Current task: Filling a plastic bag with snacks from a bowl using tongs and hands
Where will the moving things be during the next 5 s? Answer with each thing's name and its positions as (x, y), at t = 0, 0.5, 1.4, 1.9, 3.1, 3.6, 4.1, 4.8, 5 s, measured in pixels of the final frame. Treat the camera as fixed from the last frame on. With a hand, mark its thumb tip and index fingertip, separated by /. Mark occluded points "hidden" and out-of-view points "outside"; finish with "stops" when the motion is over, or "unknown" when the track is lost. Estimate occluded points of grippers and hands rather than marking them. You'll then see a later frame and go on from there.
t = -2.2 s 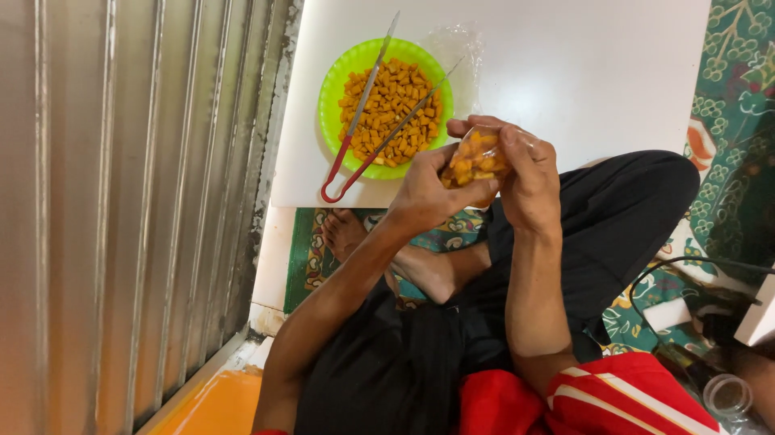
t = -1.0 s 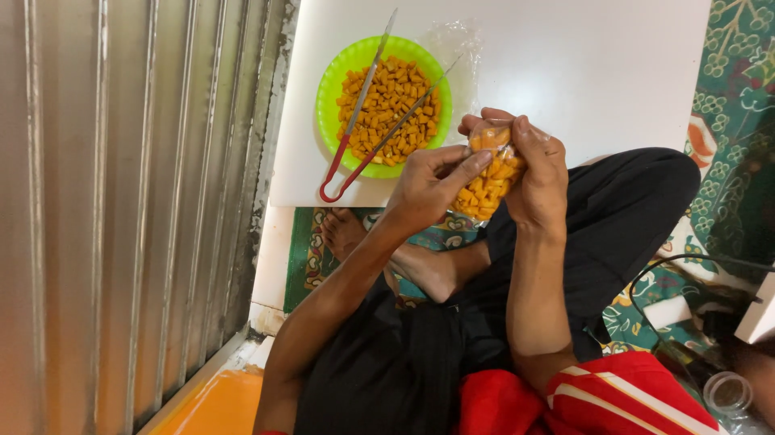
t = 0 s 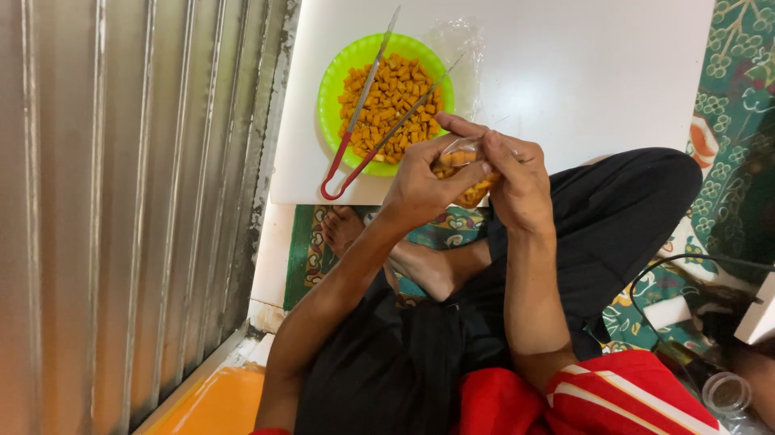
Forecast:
clear plastic bag of snacks: (467, 167) (475, 170) (469, 136) (477, 137) (469, 137) (446, 168) (450, 146) (476, 141) (475, 143)
left hand: (490, 169)/(485, 158) (480, 143)/(483, 147) (462, 134)/(459, 123) (462, 123)/(452, 105) (463, 152)/(450, 148) (450, 144)/(447, 148) (473, 143)/(450, 141) (470, 153)/(455, 153) (467, 158)/(450, 156)
right hand: (487, 135)/(456, 126) (497, 127)/(464, 115) (452, 197)/(466, 122) (451, 160)/(469, 123) (448, 156)/(461, 124) (440, 178)/(437, 155) (448, 154)/(452, 132) (451, 158)/(467, 126) (451, 161)/(467, 130)

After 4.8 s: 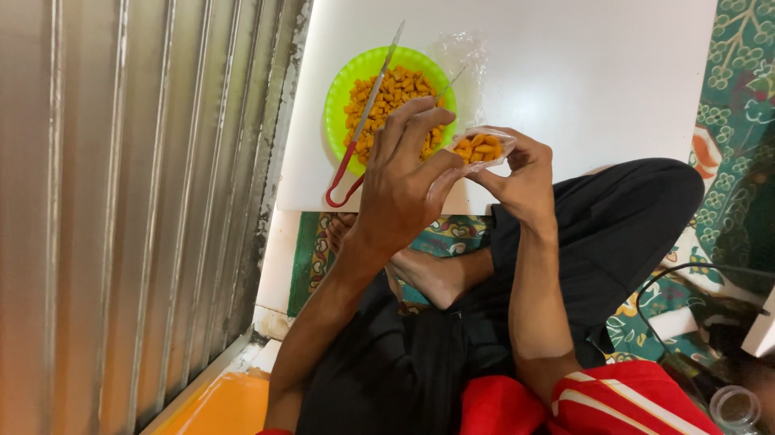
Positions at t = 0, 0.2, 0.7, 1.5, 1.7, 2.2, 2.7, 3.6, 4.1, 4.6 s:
clear plastic bag of snacks: (478, 150) (477, 152) (461, 168) (453, 175) (457, 173) (466, 156) (450, 153) (466, 155) (466, 156) (488, 145)
left hand: (472, 161)/(457, 161) (469, 167)/(452, 164) (450, 155)/(442, 156) (458, 163)/(459, 154) (452, 161)/(453, 157) (478, 169)/(463, 151) (476, 164)/(468, 163) (453, 152)/(443, 120) (452, 151)/(440, 132) (475, 169)/(467, 135)
right hand: (454, 166)/(469, 136) (454, 169)/(469, 139) (447, 183)/(452, 152) (446, 185)/(445, 159) (451, 183)/(449, 154) (456, 171)/(464, 142) (452, 169)/(451, 146) (453, 173)/(461, 142) (451, 176)/(457, 143) (479, 153)/(485, 119)

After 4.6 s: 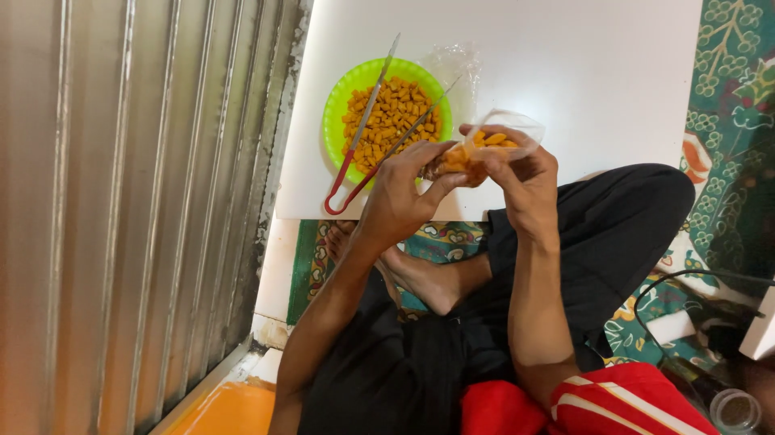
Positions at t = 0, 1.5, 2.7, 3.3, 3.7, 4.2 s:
clear plastic bag of snacks: (481, 152) (483, 159) (479, 170) (473, 170) stops
left hand: (468, 175)/(460, 143) (472, 172)/(468, 156) (468, 173)/(460, 163) (473, 167)/(475, 154) (471, 165)/(471, 155) (476, 170)/(457, 164)
right hand: (472, 160)/(477, 127) (504, 144)/(485, 127) (480, 152)/(485, 142) (473, 155)/(479, 133) (477, 149)/(475, 130) (491, 143)/(475, 129)

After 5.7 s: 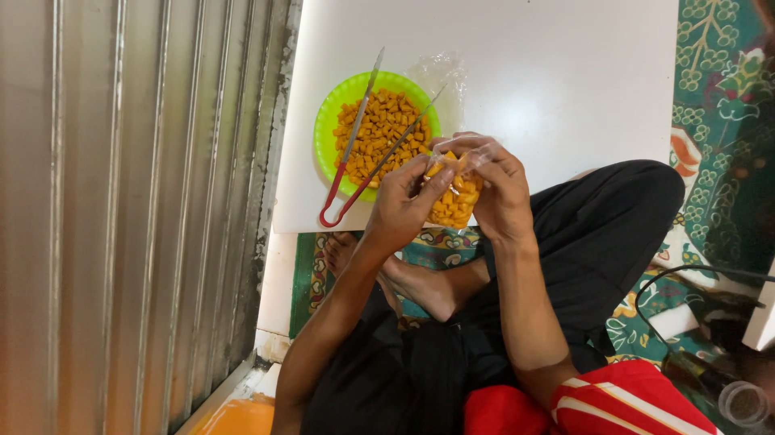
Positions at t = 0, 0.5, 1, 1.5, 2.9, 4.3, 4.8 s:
clear plastic bag of snacks: (455, 187) (467, 188) (462, 178) (462, 185) (461, 181) (455, 157) (451, 161)
left hand: (456, 169)/(457, 177) (469, 187)/(463, 161) (458, 191)/(452, 156) (467, 199)/(451, 161) (477, 203)/(465, 178) (460, 179)/(439, 148) (438, 165)/(435, 152)
right hand: (471, 155)/(466, 160) (480, 148)/(470, 142) (497, 171)/(468, 121) (468, 166)/(453, 148) (477, 157)/(449, 138) (440, 197)/(447, 164) (438, 184)/(439, 160)

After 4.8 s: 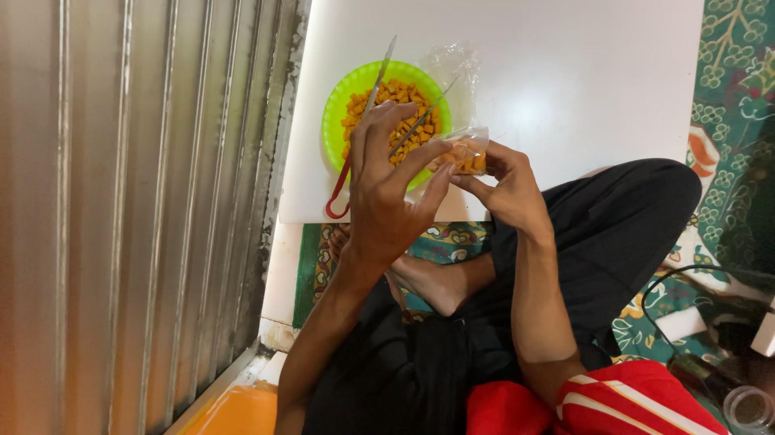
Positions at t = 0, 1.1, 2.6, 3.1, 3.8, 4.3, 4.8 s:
clear plastic bag of snacks: (463, 155) (453, 165) (454, 163) (462, 162) (512, 139) (499, 147) (478, 163)
red-handled metal tongs: (361, 135) (361, 135) (361, 135) (361, 135) (371, 131) (343, 130) (274, 128)
left hand: (451, 158)/(449, 145) (452, 176)/(446, 153) (456, 176)/(448, 175) (455, 176)/(441, 154) (393, 138)/(364, 112) (355, 124)/(355, 114) (344, 134)/(335, 128)
right hand: (448, 178)/(451, 153) (450, 180)/(448, 147) (451, 173)/(452, 138) (452, 173)/(455, 136) (485, 167)/(498, 126) (470, 172)/(484, 138) (460, 184)/(468, 151)

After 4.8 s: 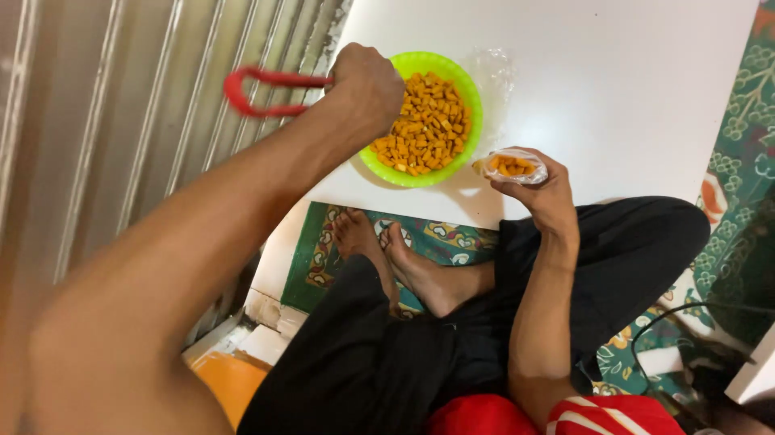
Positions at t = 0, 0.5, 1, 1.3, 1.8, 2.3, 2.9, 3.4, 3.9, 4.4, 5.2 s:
clear plastic bag of snacks: (511, 167) (483, 169) (476, 164) (473, 165) (473, 163) (473, 161) (469, 163) stops
red-handled metal tongs: (329, 95) (334, 125) (342, 126) (335, 126) (337, 119) (329, 106) (320, 107) (313, 106) (312, 103) (310, 99) (329, 111)
left hand: (383, 117)/(374, 109) (377, 133)/(365, 127) (380, 126)/(370, 130) (380, 125)/(375, 125) (381, 123)/(371, 130) (388, 117)/(375, 120) (415, 147)/(410, 116) (401, 146)/(410, 125) (397, 145)/(388, 126) (400, 142)/(386, 125) (424, 157)/(408, 136)
right hand: (490, 185)/(502, 154) (471, 187)/(475, 158) (465, 186)/(471, 157) (455, 192)/(465, 159) (465, 185)/(469, 156) (466, 182)/(472, 157) (460, 180)/(465, 154) (457, 182)/(463, 155) (454, 187)/(459, 157) (455, 186)/(463, 162) (456, 185)/(460, 156)

